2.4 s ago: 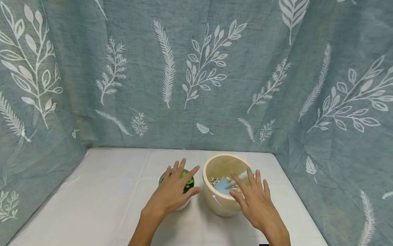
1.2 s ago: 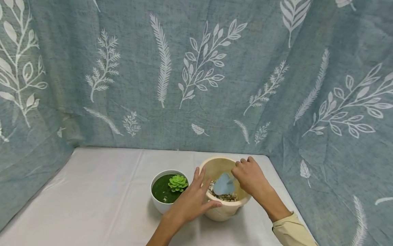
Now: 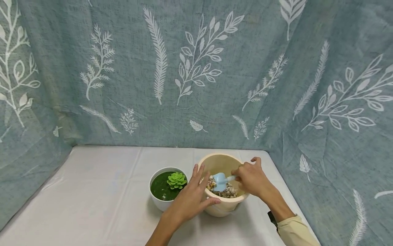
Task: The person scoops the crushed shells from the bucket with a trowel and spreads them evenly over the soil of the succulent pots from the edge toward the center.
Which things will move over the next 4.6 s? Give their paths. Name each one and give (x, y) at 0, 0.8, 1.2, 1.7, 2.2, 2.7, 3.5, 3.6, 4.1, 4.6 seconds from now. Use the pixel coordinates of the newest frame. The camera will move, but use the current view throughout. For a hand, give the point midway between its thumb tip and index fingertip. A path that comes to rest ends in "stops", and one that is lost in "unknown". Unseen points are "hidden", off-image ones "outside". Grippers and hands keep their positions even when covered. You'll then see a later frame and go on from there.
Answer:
light blue plastic trowel: (223, 180) (233, 173) (211, 177) (192, 184) (187, 185) (189, 182) (234, 168) (236, 171) (226, 177) (222, 185)
left hand: (206, 183) (196, 183) (168, 184) (156, 185) (155, 185) (156, 185) (186, 174) (202, 177) (207, 184) (207, 183)
right hand: (228, 177) (239, 169) (219, 173) (203, 178) (193, 175) (194, 171) (241, 165) (238, 167) (222, 169) (225, 181)

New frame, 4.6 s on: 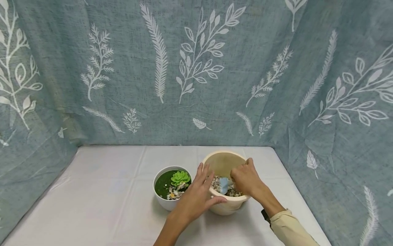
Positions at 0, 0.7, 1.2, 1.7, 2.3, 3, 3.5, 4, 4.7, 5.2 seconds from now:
light blue plastic trowel: (226, 184) (235, 177) (242, 172) (201, 174) (176, 183) (173, 171) (234, 163) (230, 177) (227, 182) (234, 173)
left hand: (211, 182) (211, 182) (204, 181) (160, 184) (158, 185) (157, 185) (177, 178) (211, 182) stops
right hand: (229, 179) (238, 172) (248, 166) (207, 168) (185, 177) (187, 165) (242, 161) (228, 167) (232, 177) (238, 169)

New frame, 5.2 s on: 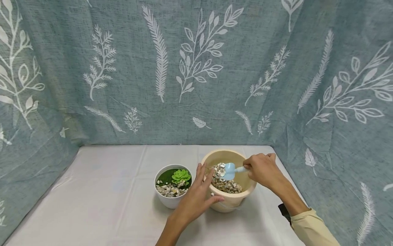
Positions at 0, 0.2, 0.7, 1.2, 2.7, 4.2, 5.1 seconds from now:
light blue plastic trowel: (232, 171) (235, 170) (226, 165) (183, 171) (241, 164) (231, 173) (196, 164)
left hand: (211, 181) (210, 181) (184, 175) (158, 176) (189, 171) (208, 178) (159, 178)
right hand: (236, 168) (239, 166) (231, 163) (192, 168) (243, 161) (240, 171) (206, 161)

